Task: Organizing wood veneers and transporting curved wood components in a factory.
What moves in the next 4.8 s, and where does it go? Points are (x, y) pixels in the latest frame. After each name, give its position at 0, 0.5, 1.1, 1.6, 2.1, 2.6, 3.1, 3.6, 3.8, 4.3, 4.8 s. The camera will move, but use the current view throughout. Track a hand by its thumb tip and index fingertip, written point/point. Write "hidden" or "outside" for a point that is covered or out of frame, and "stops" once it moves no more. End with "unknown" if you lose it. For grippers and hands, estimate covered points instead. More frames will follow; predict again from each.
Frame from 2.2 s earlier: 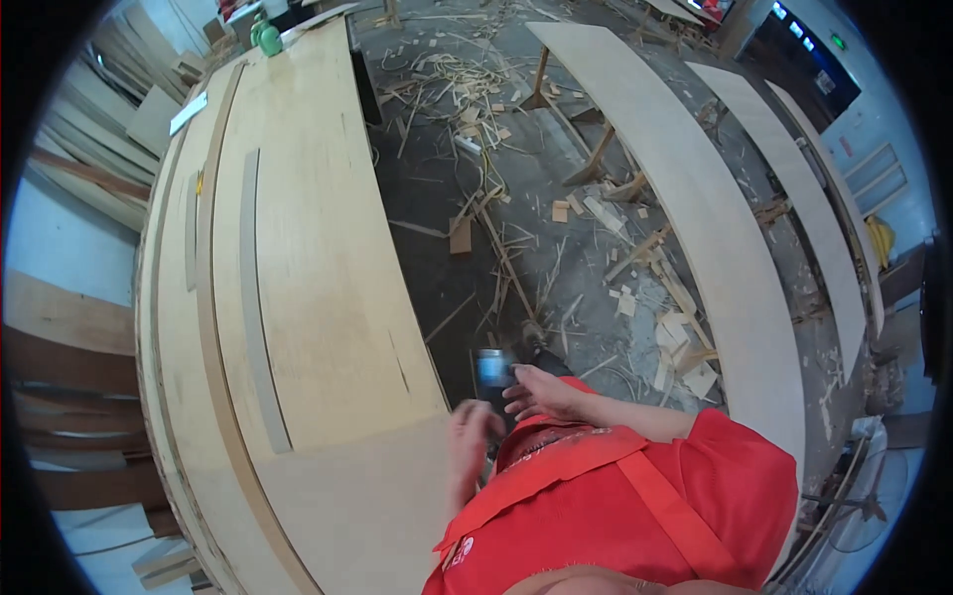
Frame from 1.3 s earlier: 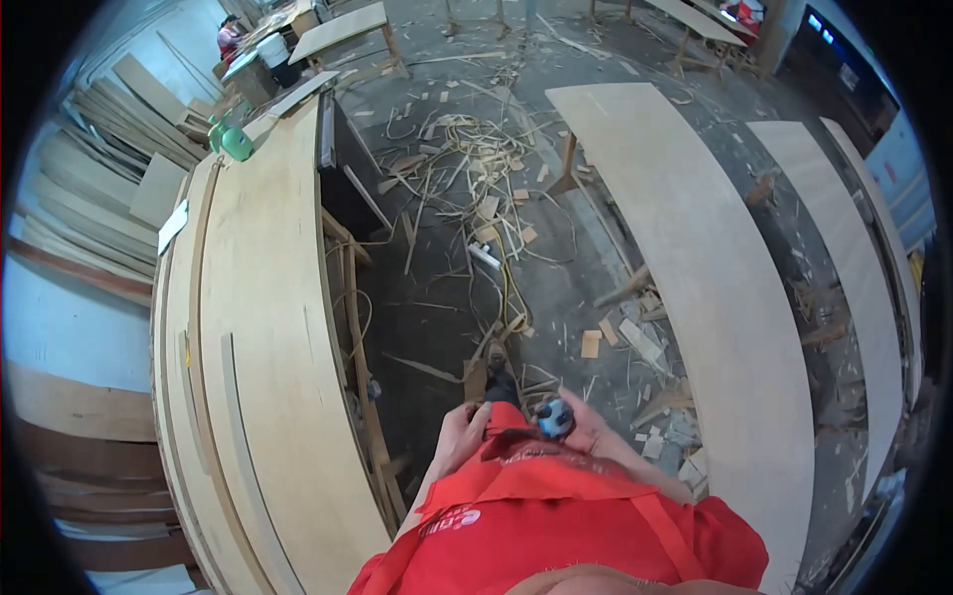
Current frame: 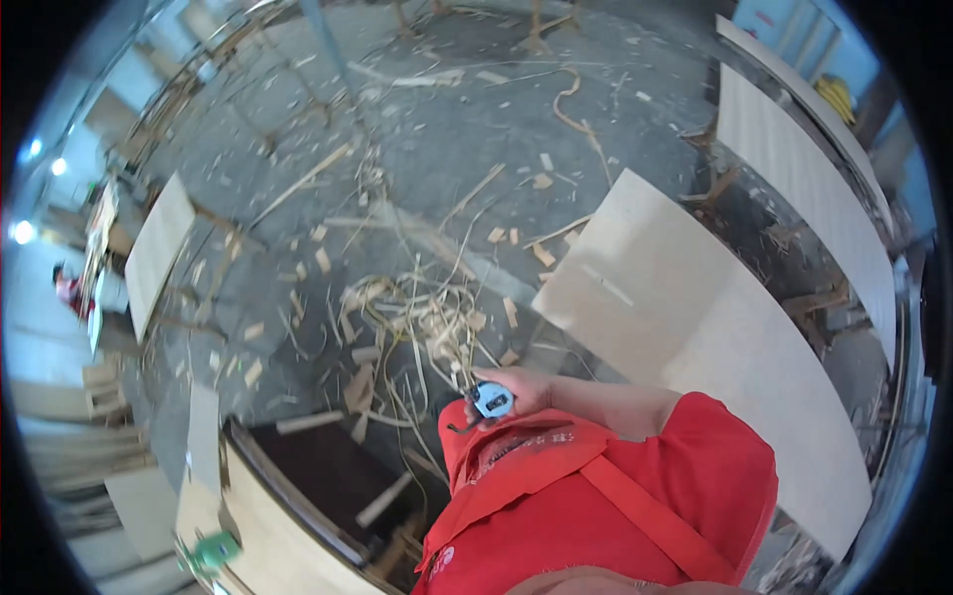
blue tape measure: (493, 399) (433, 284) (532, 140) (590, 121) (615, 142) (680, 72) (695, 58) (704, 50) (707, 47) hidden hidden
left hand: (434, 471)/(431, 471) (317, 309)/(320, 310) (414, 216)/(410, 220) (476, 126)/(470, 131) (556, 60)/(554, 63) (599, 46)/(597, 49) (623, 30)/(620, 33) (650, 21)/(649, 23) (649, 22)/(649, 24) (651, 14)/(650, 15) (661, 2)/(659, 2)
right hand: (479, 375)/(469, 401) (440, 257)/(432, 271) (539, 130)/(534, 131) (594, 116)/(590, 117) (620, 137)/(614, 139) (680, 69)/(678, 71) (692, 64)/(695, 73) (702, 66)/(702, 71) (704, 42)/(704, 46) (703, 24)/(702, 27) (701, 18)/(701, 20)

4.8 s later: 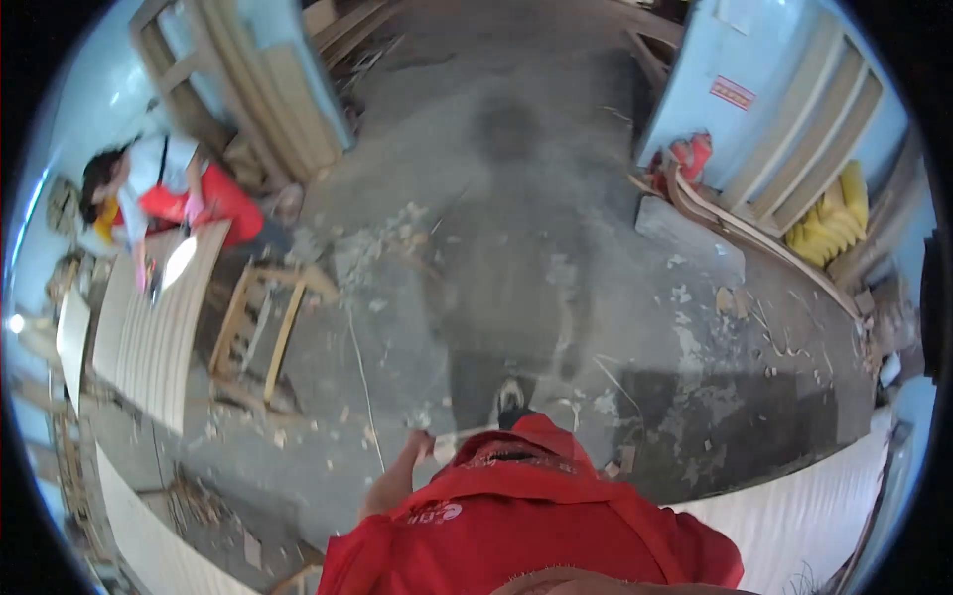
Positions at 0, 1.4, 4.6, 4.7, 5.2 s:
left hand: (433, 446)/(428, 450) (512, 136)/(506, 140) (474, 6)/(473, 8) (474, 7)/(472, 9) (461, 7)/(461, 9)
right hand: (579, 460)/(578, 465) (603, 139)/(605, 143) (520, 11)/(520, 12) (515, 6)/(516, 7) outside

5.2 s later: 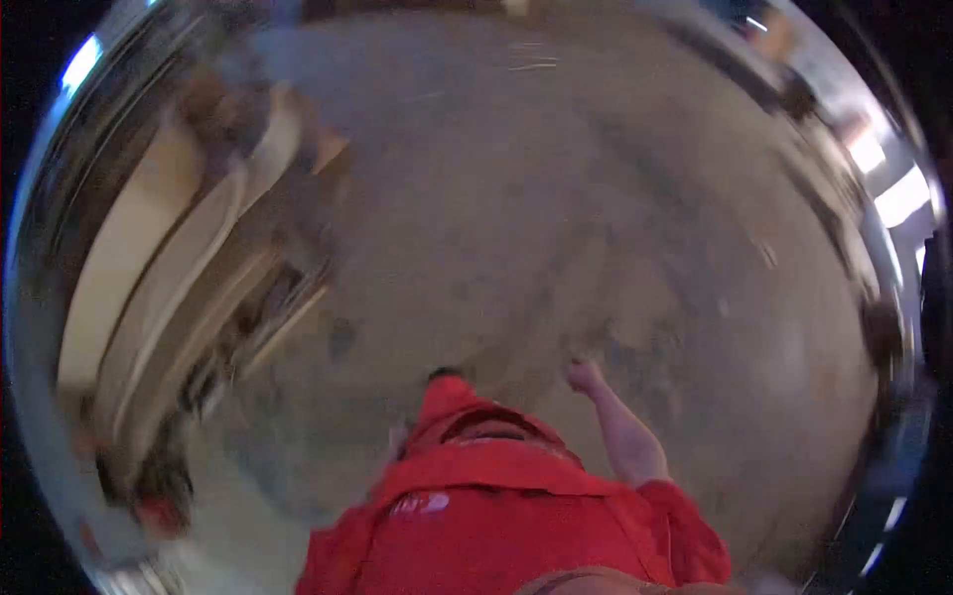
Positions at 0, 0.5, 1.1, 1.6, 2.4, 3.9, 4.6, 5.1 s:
narrow curved wooden rail: (182, 283) (182, 283) (182, 283) (182, 283) (211, 271) (231, 268) (245, 272) (248, 280)
left hand: (415, 422)/(413, 422) (422, 313)/(417, 319) (378, 231)/(379, 241) (281, 174)/(282, 183) (249, 177)/(241, 188) (275, 242)/(274, 257) (293, 269)/(297, 272) (308, 283)/(310, 284)
right hand: (565, 367)/(563, 369) (569, 299)/(573, 294) (480, 141)/(488, 149) (405, 93)/(409, 96) (382, 103)/(391, 110) (391, 112)/(396, 117) (373, 103)/(380, 108) (368, 103)/(376, 107)

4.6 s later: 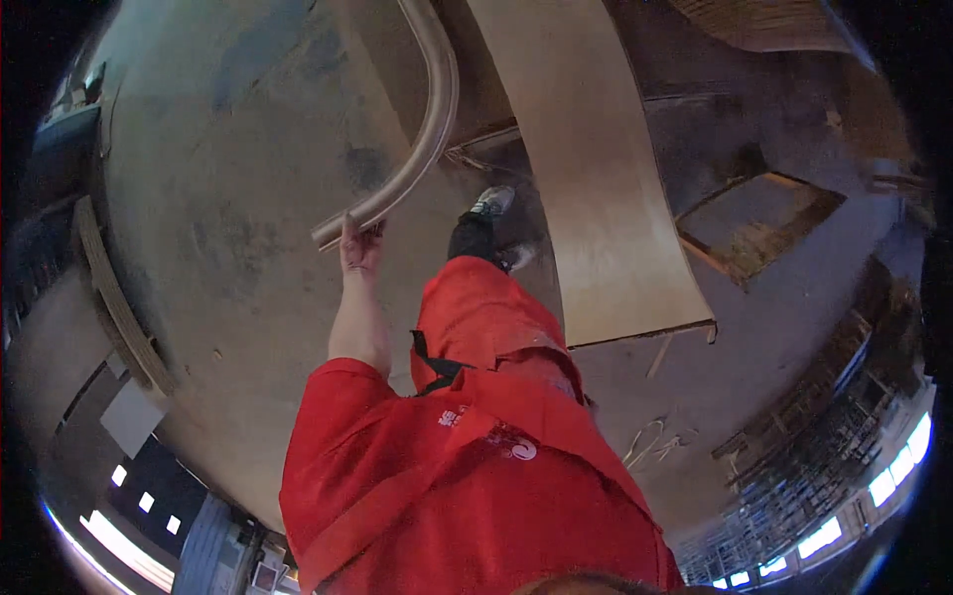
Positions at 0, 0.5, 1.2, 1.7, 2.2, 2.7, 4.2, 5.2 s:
narrow curved wooden rail: (442, 67) (439, 64) (443, 56) (458, 60) (450, 47) (454, 57) stops
left hand: (346, 216)/(358, 206) (352, 210)/(359, 204) (364, 205)/(373, 199) (382, 202)/(393, 198) (371, 196)/(381, 190) (394, 211)/(415, 207) (462, 269)/(446, 277) (442, 270)/(426, 276)
right hand: (585, 389)/(580, 386) (589, 385)/(582, 384) (587, 391)/(579, 391) (587, 391)/(581, 391) (581, 377)/(578, 378) (587, 381)/(580, 380) (593, 386)/(585, 387) (569, 385)/(560, 386)

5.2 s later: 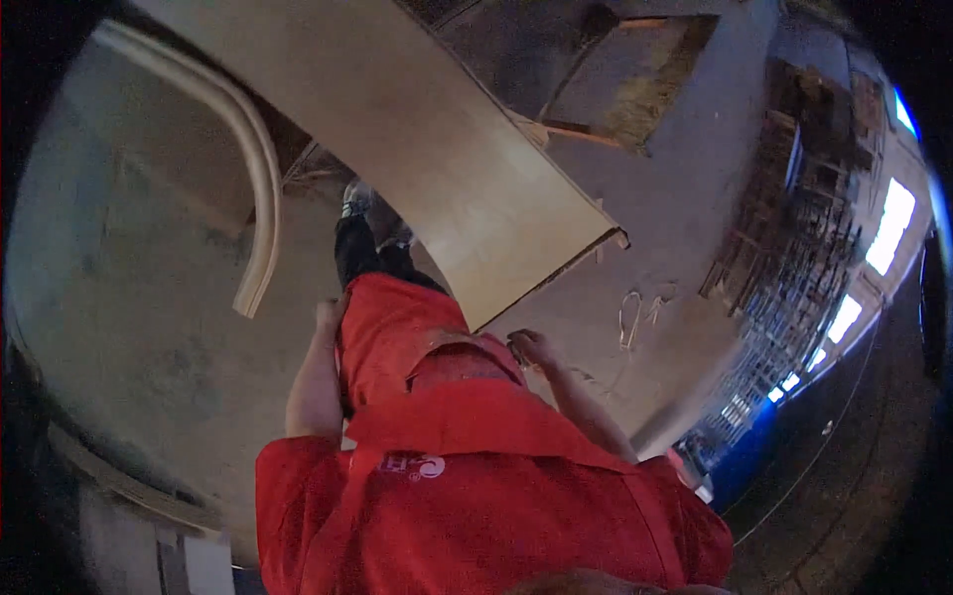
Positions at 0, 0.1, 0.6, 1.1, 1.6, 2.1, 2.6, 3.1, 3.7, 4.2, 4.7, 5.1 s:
blue tape measure: (518, 351) (507, 354) (484, 384) (468, 380) (468, 382) (476, 377) (492, 364) (504, 346) (511, 331) (498, 342) (498, 325) (498, 312)
narrow curved wooden rail: (235, 107) (235, 107) (235, 107) (235, 107) (235, 107) (235, 107) (235, 107) (202, 79) (184, 74) (197, 62) (179, 58) (169, 72)
left hand: (346, 291)/(337, 303) (340, 292)/(333, 304) (333, 293)/(316, 300) (306, 284)/(301, 298) (308, 296)/(301, 304) (318, 296)/(314, 302) (245, 312)/(264, 294) (244, 296)/(250, 286) (243, 312)/(229, 306) (382, 101)/(330, 89) (472, 36)/(441, 8) (433, 72)/(421, 44)
right hand: (515, 334)/(509, 338) (506, 336)/(498, 342) (483, 368)/(475, 371) (471, 366)/(460, 369) (474, 366)/(462, 367) (479, 360)/(468, 360) (495, 346)/(485, 348) (503, 327)/(493, 329) (494, 310)/(492, 309) (493, 326)/(486, 326) (474, 348)/(464, 348) (488, 335)/(482, 338)

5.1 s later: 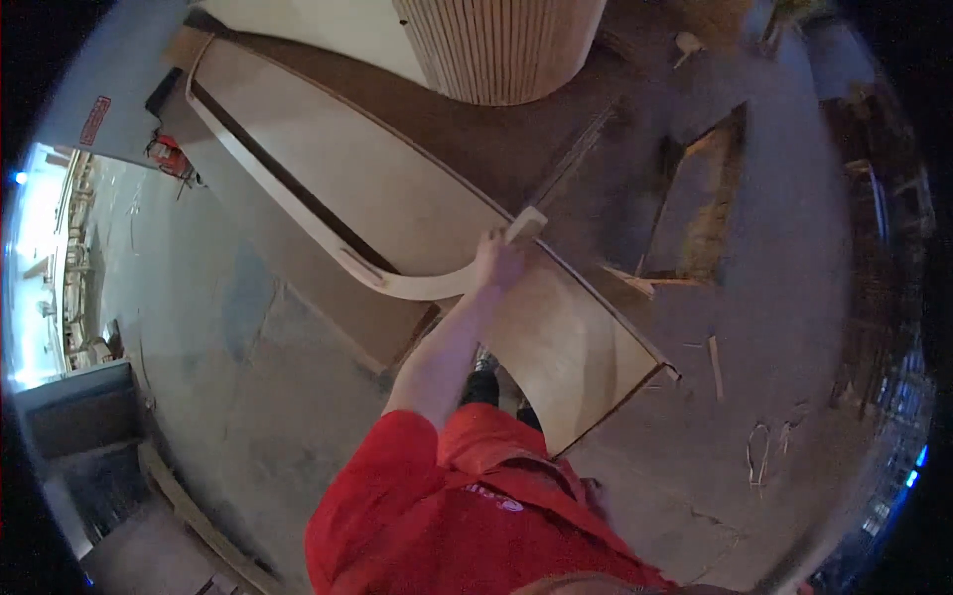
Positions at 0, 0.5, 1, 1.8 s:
blue tape measure: (609, 458) (612, 446) (636, 420) (677, 370)
left hand: (525, 252)/(512, 229) (452, 461)/(450, 470) (478, 516)/(477, 520) (540, 442)/(528, 446)
right hand: (591, 475)/(588, 479) (608, 436)/(605, 437) (573, 451)/(580, 449) (675, 358)/(671, 360)

